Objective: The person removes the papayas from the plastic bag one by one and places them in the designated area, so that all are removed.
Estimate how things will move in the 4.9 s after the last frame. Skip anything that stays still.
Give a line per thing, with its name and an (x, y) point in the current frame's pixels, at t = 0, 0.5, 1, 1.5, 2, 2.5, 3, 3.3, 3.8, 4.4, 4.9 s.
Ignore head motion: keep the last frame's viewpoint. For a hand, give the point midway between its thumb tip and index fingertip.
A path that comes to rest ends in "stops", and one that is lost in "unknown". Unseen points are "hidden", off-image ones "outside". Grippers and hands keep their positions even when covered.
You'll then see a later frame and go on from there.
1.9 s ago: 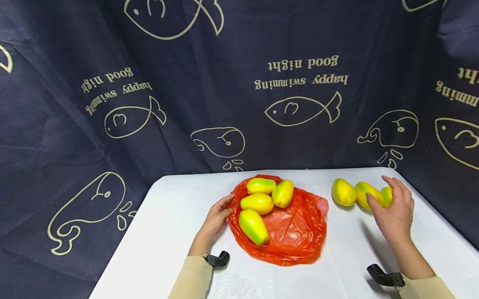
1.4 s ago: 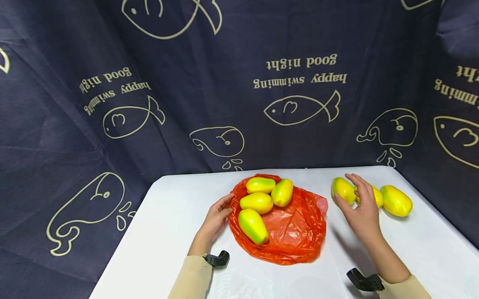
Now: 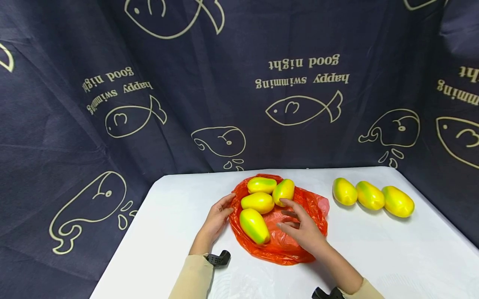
long yellow-green papaya: (254, 226) (254, 226) (254, 225) (254, 225) (254, 225) (256, 224) (263, 219) (275, 212) (298, 207) (321, 207) (349, 207)
right hand: (279, 213) (266, 221) (259, 223) (254, 225) (255, 225) (258, 223) (268, 219) (281, 212) (304, 207) (330, 206) (358, 206)

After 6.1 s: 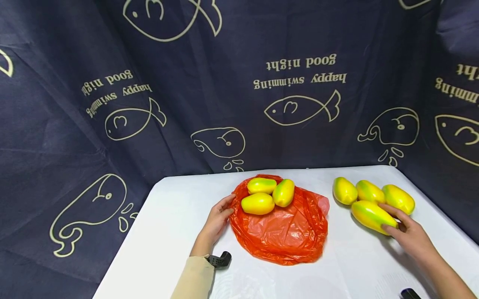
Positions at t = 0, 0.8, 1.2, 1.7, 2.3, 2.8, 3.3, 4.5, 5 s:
left hand: (235, 203) (235, 203) (235, 203) (235, 203) (235, 203) (235, 203) (235, 203) (248, 196) (253, 201)
right hand: (382, 214) (387, 214) (387, 213) (375, 202) (338, 193) (318, 195) (313, 202) (325, 193) (322, 195)

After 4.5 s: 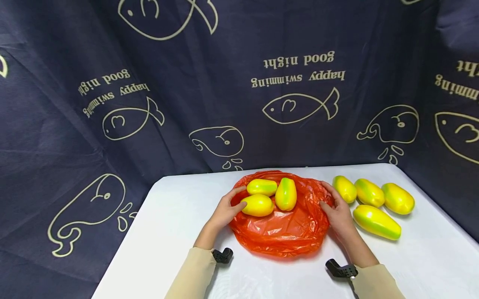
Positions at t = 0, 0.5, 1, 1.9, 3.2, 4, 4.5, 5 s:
small yellow papaya: (257, 205) (256, 205) (256, 205) (250, 202) (213, 188) (209, 196) stops
left hand: (247, 196) (251, 201) (252, 204) (246, 200) (207, 190) (203, 197) stops

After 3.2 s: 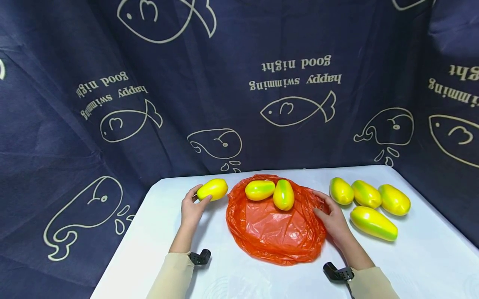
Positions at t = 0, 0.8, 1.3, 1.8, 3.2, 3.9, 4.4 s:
small yellow papaya: (212, 190) (207, 198) stops
left hand: (206, 192) (201, 199) (201, 200) (199, 198) (242, 182) (255, 185) (254, 188)

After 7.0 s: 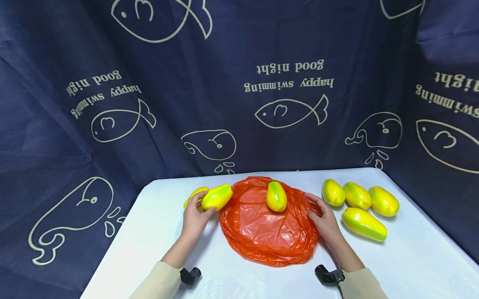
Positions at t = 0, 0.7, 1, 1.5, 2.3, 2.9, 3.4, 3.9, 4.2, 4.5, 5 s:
small green-streaked yellow papaya: (216, 199) (204, 208) (203, 210) (201, 210) (204, 213) stops
left hand: (211, 200) (198, 211) (195, 213) (193, 213) (192, 207) (208, 192) (230, 189) (250, 187) (259, 189) (265, 190) (272, 194)

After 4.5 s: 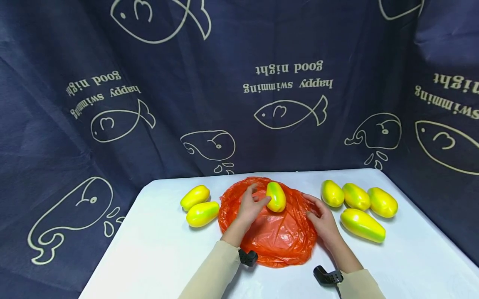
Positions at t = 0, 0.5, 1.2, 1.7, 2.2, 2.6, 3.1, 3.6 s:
plump yellow-green papaya: (275, 197) (276, 197) (275, 197) (275, 196) (273, 196) (268, 195) (251, 200) (238, 203)
left hand: (264, 191) (271, 195) (275, 196) (275, 197) (273, 198) (268, 197) (251, 202) (237, 206)

